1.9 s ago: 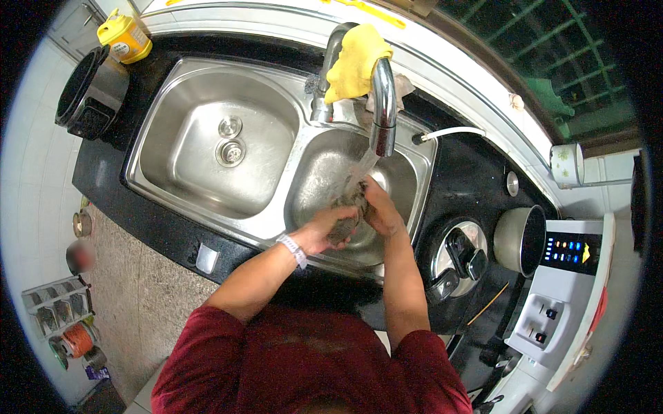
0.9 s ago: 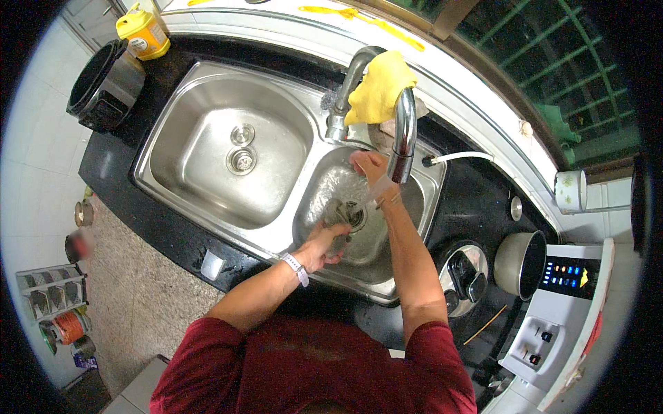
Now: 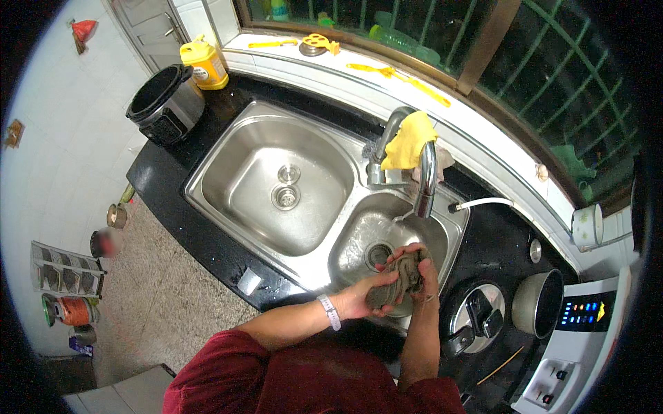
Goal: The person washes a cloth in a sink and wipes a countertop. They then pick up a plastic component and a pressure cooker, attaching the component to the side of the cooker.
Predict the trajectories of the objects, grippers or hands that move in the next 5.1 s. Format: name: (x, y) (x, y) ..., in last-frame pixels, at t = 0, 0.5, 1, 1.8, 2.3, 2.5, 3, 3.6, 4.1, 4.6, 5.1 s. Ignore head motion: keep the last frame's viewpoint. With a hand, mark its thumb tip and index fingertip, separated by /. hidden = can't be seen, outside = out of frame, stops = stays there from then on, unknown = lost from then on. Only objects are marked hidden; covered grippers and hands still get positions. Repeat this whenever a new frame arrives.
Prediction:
grey-brown cloth: (397, 279) (377, 296) (381, 264) (398, 277) (396, 279) (397, 283) (395, 292) (388, 301) (383, 304) (380, 305) (373, 273)
left hand: (391, 271)/(402, 280) (368, 269)/(386, 275) (365, 242)/(380, 233) (407, 277)/(413, 267) (411, 305)/(413, 299) (408, 314)/(409, 308) (400, 341)/(403, 334) (394, 348)/(395, 340) (385, 346)/(386, 340) (382, 344)/(380, 338) (382, 286)/(391, 266)
right hand: (423, 262)/(407, 247) (363, 305)/(362, 292) (388, 269)/(391, 268) (414, 248)/(403, 244) (385, 261)/(377, 259) (384, 257)/(378, 263) (379, 269)/(373, 279) (369, 275)/(365, 288) (363, 278)/(362, 291) (360, 282)/(360, 293) (384, 263)/(375, 263)

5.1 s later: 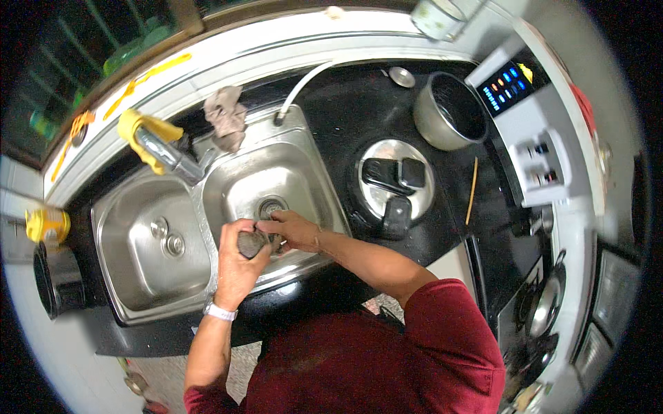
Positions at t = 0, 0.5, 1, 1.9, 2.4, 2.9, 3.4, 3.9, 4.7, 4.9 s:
grey-brown cloth: (257, 241) (271, 292) (287, 366) (414, 364) (442, 357) (452, 377) (459, 356) (427, 342) (426, 279) (424, 254)
left hand: (268, 247)/(255, 225) (224, 295)/(234, 275) (279, 382)/(270, 363) (350, 372)/(348, 363) (383, 375)/(377, 368) (425, 374)/(410, 375) (375, 372)/(379, 362) (338, 374)/(338, 362) (366, 333)/(370, 329) (378, 320)/(382, 314)
right hand: (260, 224)/(261, 227) (308, 293)/(295, 270) (297, 376)/(289, 359) (454, 360)/(456, 354) (480, 348)/(482, 339) (474, 385)/(471, 380) (511, 354)/(513, 346) (490, 306)/(490, 303) (454, 220)/(461, 211) (428, 221)/(438, 202)

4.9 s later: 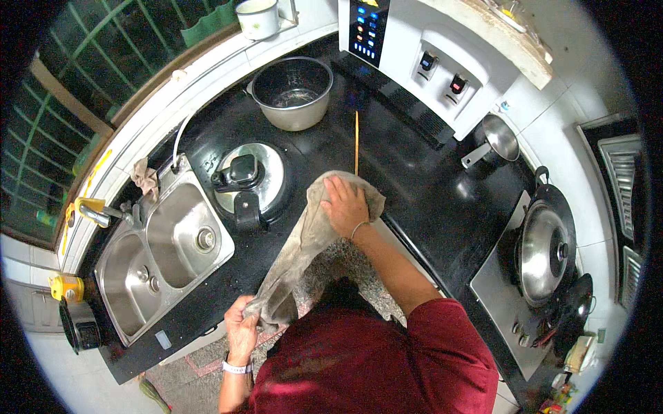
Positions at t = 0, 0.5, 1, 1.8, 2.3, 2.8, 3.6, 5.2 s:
grey-brown cloth: (311, 238) (353, 194) (329, 212) (313, 228) (309, 226) (298, 218) (238, 170) (256, 223)
pressure cooker lid: (250, 181) (250, 181) (250, 181) (255, 182) (249, 185) (174, 268) (198, 370) (205, 378)
left hand: (260, 309)/(262, 303) (307, 250)/(308, 244) (265, 256)/(262, 249) (257, 179)/(225, 170) (244, 179)/(226, 168) (162, 276)/(148, 267) (185, 382)/(172, 383) (196, 394)/(182, 392)
right hand: (324, 204)/(328, 181) (370, 147)/(374, 127) (332, 181)/(342, 156) (314, 215)/(318, 178) (312, 213)/(315, 179) (269, 200)/(271, 166) (196, 152)/(188, 144) (242, 268)/(232, 257)

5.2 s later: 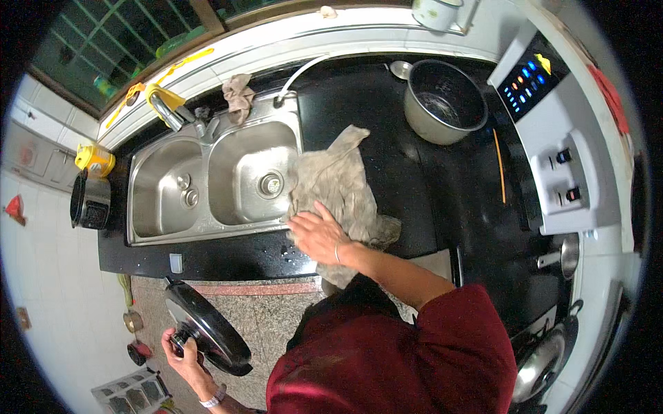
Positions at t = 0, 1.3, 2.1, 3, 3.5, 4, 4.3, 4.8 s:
grey-brown cloth: (337, 202) (311, 251) (403, 223) (488, 208) (467, 217) (468, 209) (450, 215) (403, 156)
pressure cooker lid: (205, 326) (191, 348) (191, 322) (193, 321) (199, 322) (202, 323) (204, 321) (208, 325)
left hand: (189, 339)/(174, 330) (175, 362)/(160, 353) (172, 335)/(157, 322) (173, 332)/(159, 319) (179, 336)/(165, 323) (182, 333)/(166, 322) (185, 334)/(169, 322) (189, 339)/(173, 327)
right hand: (300, 238)/(294, 221) (297, 238)/(292, 214) (432, 191)/(434, 175) (428, 260)/(418, 251) (453, 195)/(452, 192) (423, 238)/(415, 227) (385, 210)/(380, 205) (344, 155)/(343, 136)

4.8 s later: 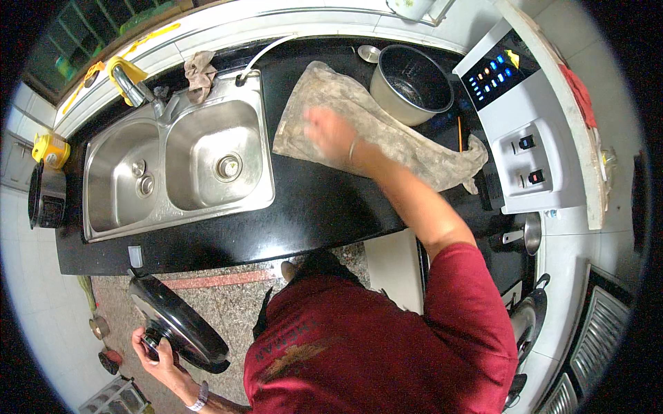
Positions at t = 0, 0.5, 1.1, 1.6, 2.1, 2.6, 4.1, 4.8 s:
grey-brown cloth: (368, 135) (368, 156) (358, 158) (378, 158) (382, 166) (375, 161) (361, 154) (361, 154)
pressure cooker lid: (177, 323) (180, 301) (192, 292) (191, 291) (188, 286) (195, 305) (325, 181) (331, 182)
left hand: (160, 341)/(142, 329) (158, 315)/(141, 300) (172, 307)/(154, 290) (170, 307)/(153, 289) (167, 300)/(151, 282) (177, 324)/(157, 306) (342, 200)/(350, 171) (364, 209)/(353, 161)
right hand: (308, 133)/(307, 114) (305, 213)/(298, 202) (460, 180)/(460, 181) (488, 216)/(493, 220) (464, 200)/(467, 197) (492, 184)/(497, 181) (391, 168)/(383, 157) (350, 155)/(340, 149)

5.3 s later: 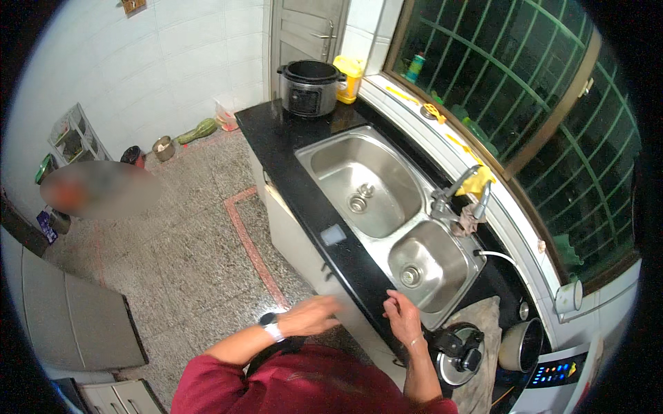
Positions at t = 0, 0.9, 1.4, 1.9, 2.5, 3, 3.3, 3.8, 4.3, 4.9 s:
small translucent plastic cup: (333, 235) (326, 205) (341, 176) (320, 193) (317, 206) (328, 187) (343, 130) (331, 167) (315, 160) (312, 155)
steel and black pressure cooker body: (310, 88) (310, 88) (310, 88) (310, 88) (310, 86) (301, 92) (290, 101) (289, 102) (285, 103) (272, 107)
left hand: (338, 326)/(343, 310) (206, 249)/(206, 242) (213, 188)/(217, 184) (259, 110)/(266, 107) (327, 101)/(325, 89) (283, 106)/(294, 94) (255, 105)/(271, 94) (290, 112)/(302, 94) (269, 110)/(289, 95) (236, 105)/(259, 100)
right hand: (388, 303)/(389, 294) (329, 217)/(341, 208) (347, 196)/(359, 185) (323, 212)/(340, 210) (314, 224)/(335, 223) (323, 204)/(340, 201) (341, 155)/(358, 153) (322, 178)/(340, 173) (303, 169)/(321, 162) (299, 164)/(316, 156)

